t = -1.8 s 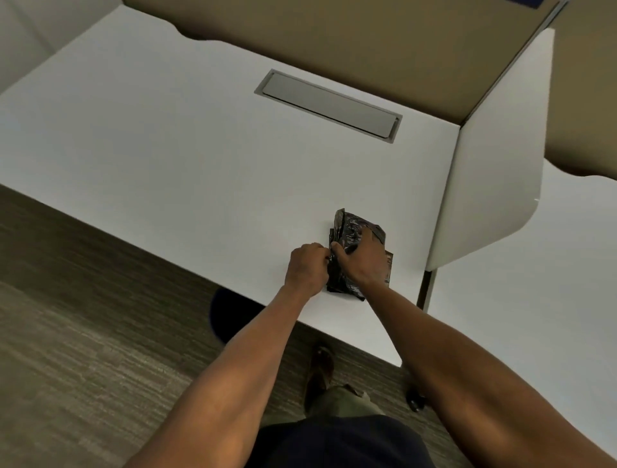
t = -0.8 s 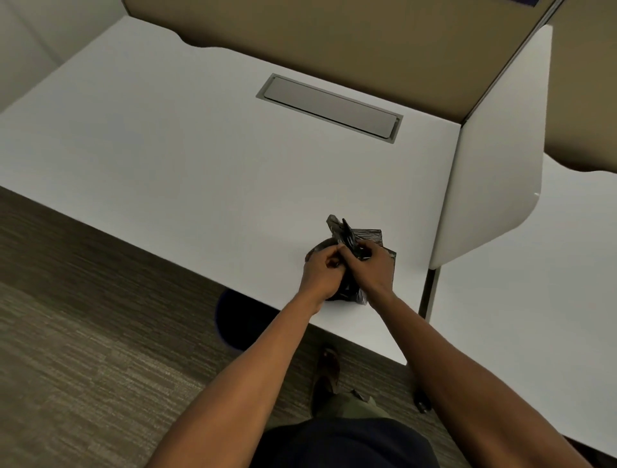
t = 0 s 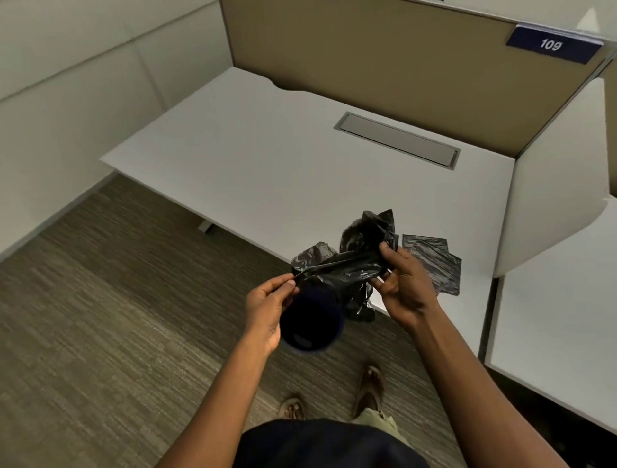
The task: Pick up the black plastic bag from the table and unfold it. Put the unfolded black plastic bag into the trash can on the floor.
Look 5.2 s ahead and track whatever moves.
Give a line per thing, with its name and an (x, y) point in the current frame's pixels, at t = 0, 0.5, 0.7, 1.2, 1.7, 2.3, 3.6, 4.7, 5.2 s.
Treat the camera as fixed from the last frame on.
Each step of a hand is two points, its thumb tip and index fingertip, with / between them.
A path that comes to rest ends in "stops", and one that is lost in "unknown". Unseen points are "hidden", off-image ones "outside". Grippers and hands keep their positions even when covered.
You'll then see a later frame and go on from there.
black plastic bag: (349, 265) (294, 317) (269, 350) (262, 393) (244, 445) (233, 445) (260, 377) (293, 326) (292, 346)
left hand: (295, 286)/(294, 276) (221, 357)/(218, 350) (251, 370)/(244, 310) (222, 357)/(227, 360) (178, 416)/(188, 392) (223, 364)/(236, 360) (214, 335)/(220, 322) (252, 322)/(254, 315) (250, 324)/(253, 323)
right hand: (376, 248)/(373, 246) (355, 285)/(348, 280) (310, 311)/(298, 311) (344, 378)/(346, 329) (380, 425)/(366, 382) (241, 435)/(254, 407) (329, 342)/(321, 341) (331, 340)/(326, 336) (342, 336)/(338, 332)

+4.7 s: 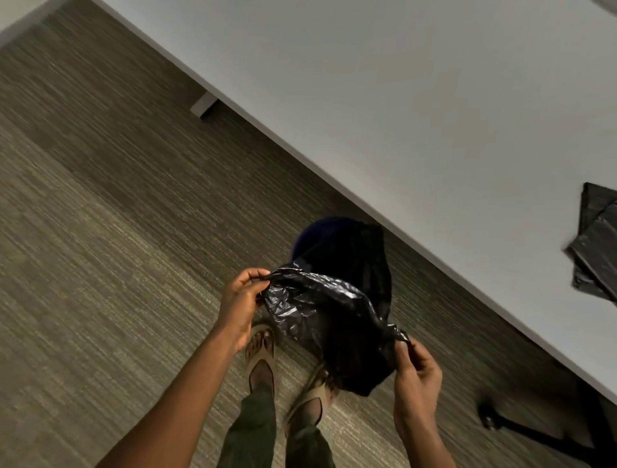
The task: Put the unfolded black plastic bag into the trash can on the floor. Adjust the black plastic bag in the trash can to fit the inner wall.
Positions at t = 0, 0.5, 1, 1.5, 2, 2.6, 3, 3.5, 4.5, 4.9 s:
black plastic bag: (337, 309) (327, 333) (336, 271) (335, 255) (338, 252) (338, 256) (337, 263) stops
left hand: (266, 285)/(271, 276) (261, 283)/(267, 282) (282, 233)/(279, 236) (295, 222)/(296, 223) (301, 224)/(300, 226) (297, 237)/(292, 228) (300, 294)/(306, 282) (283, 324)/(295, 308) (300, 258)/(299, 257) (318, 249)/(298, 231)
right hand: (397, 343)/(389, 332) (406, 328)/(401, 321) (391, 250)/(393, 245) (382, 249)/(368, 234) (369, 227)/(377, 230) (383, 258)/(395, 255) (368, 308)/(369, 300) (370, 319)/(367, 314) (383, 274)/(382, 275) (360, 249)/(377, 235)

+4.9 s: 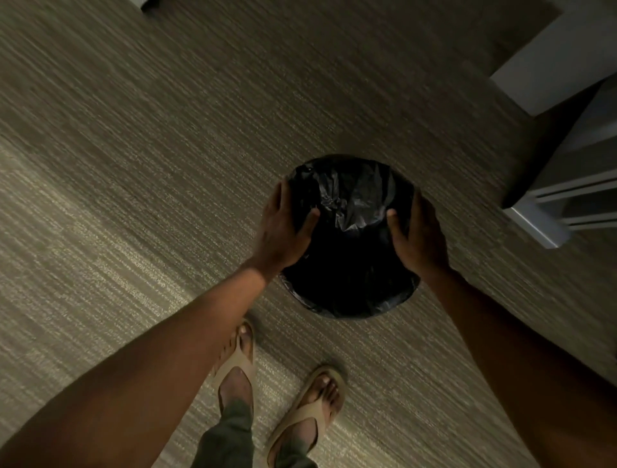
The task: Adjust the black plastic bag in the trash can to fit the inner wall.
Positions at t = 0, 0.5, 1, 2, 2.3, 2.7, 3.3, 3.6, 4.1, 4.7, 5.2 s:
black plastic bag: (351, 235) (348, 235) (350, 239) (351, 237) (346, 239) (345, 238) (343, 236) (353, 238) (351, 243) (286, 185) (255, 122)
round blue trash can: (351, 235) (351, 235) (351, 235) (351, 235) (351, 235) (351, 235) (351, 235) (351, 235) (351, 244) (286, 185) (255, 122)
left hand: (319, 210)/(286, 180) (343, 286)/(339, 279) (336, 268)/(337, 256) (333, 320)/(335, 292) (319, 326)/(327, 302) (340, 328)/(342, 285) (306, 242)/(293, 207) (304, 242)/(280, 201) (275, 249)/(272, 242) (209, 207)/(212, 199) (186, 149)/(191, 148)
right hand: (388, 212)/(416, 189) (360, 236)/(346, 216) (370, 247)/(381, 223) (349, 285)/(343, 265) (372, 225)/(364, 172) (369, 209)/(371, 150) (371, 224)/(394, 174) (396, 266)/(435, 231) (412, 277)/(415, 267) (356, 209)/(356, 197) (322, 143)/(326, 132)

